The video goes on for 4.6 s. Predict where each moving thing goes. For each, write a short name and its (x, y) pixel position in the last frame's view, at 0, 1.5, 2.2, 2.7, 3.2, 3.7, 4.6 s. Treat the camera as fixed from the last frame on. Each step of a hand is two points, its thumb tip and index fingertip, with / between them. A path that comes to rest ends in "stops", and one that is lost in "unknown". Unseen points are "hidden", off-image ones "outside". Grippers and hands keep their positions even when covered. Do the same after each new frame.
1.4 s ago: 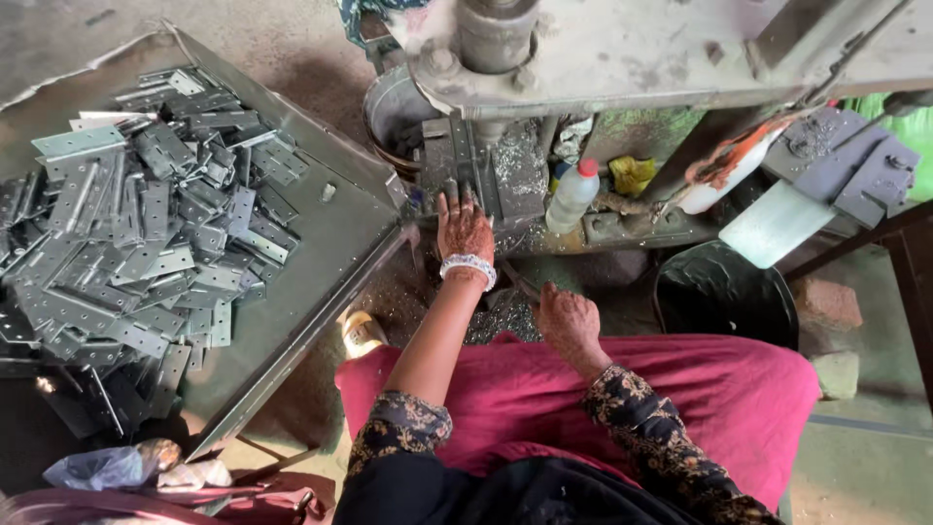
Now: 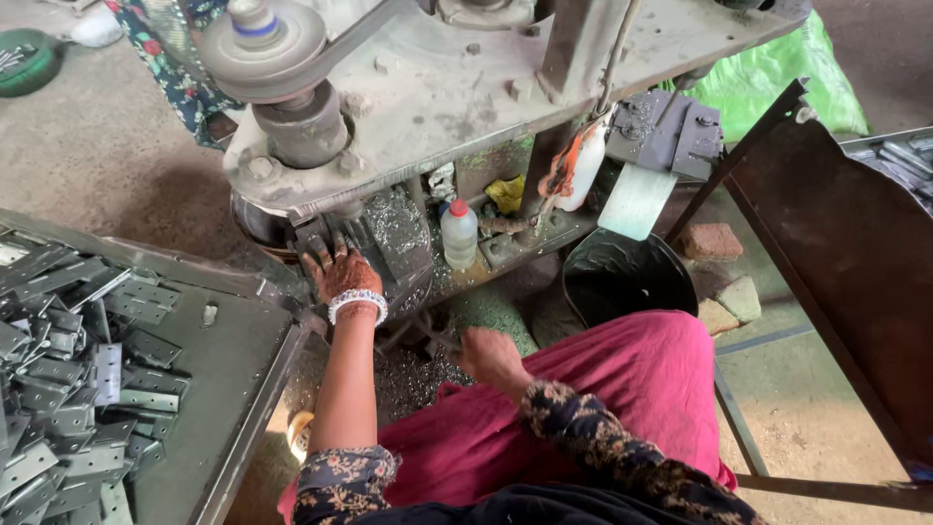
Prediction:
bent metal lever handle: (433, 337) (442, 329) (446, 336) (443, 326) (447, 324) (404, 305) (409, 309)
left hand: (362, 262)/(351, 246) (387, 266)/(367, 264) (375, 278)/(368, 266) (367, 267)/(357, 250) (364, 302)/(350, 281) (201, 367)/(188, 371) (245, 355)/(227, 351)
right hand: (451, 361)/(468, 356) (464, 344)/(471, 327) (460, 351)/(480, 345) (458, 354)/(478, 339) (463, 341)/(477, 322) (426, 305)/(442, 290) (432, 318)/(443, 294)

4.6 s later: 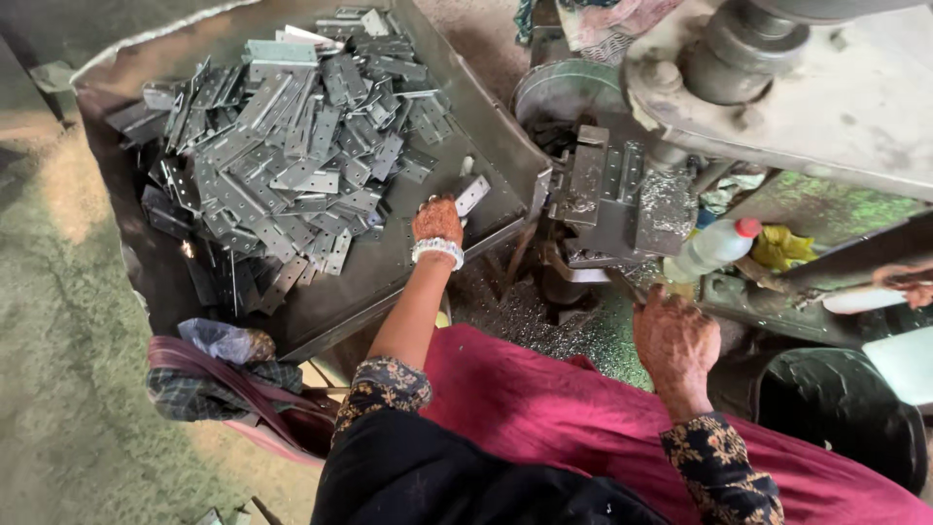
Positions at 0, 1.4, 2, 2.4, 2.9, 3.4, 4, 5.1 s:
bent metal lever handle: (621, 283) (621, 318) (617, 336) (617, 336) (627, 305) (625, 303) (621, 323) (618, 332)
steel hinge leaf: hidden hidden hidden hidden (606, 257) (609, 222) (612, 211) (615, 193)
left hand: (461, 217)/(451, 204) (605, 239)/(607, 224) (610, 218)/(608, 200) (614, 208)/(612, 190) (598, 261)/(607, 253) (621, 249)/(609, 238) (615, 252)/(605, 240) (604, 233)/(606, 214)
right hand: (636, 306)/(662, 295) (629, 348)/(647, 352) (618, 354)/(637, 359) (618, 351)/(637, 357) (646, 335)/(659, 308) (649, 333)/(657, 309) (628, 344)/(646, 348) (608, 357)/(630, 359)

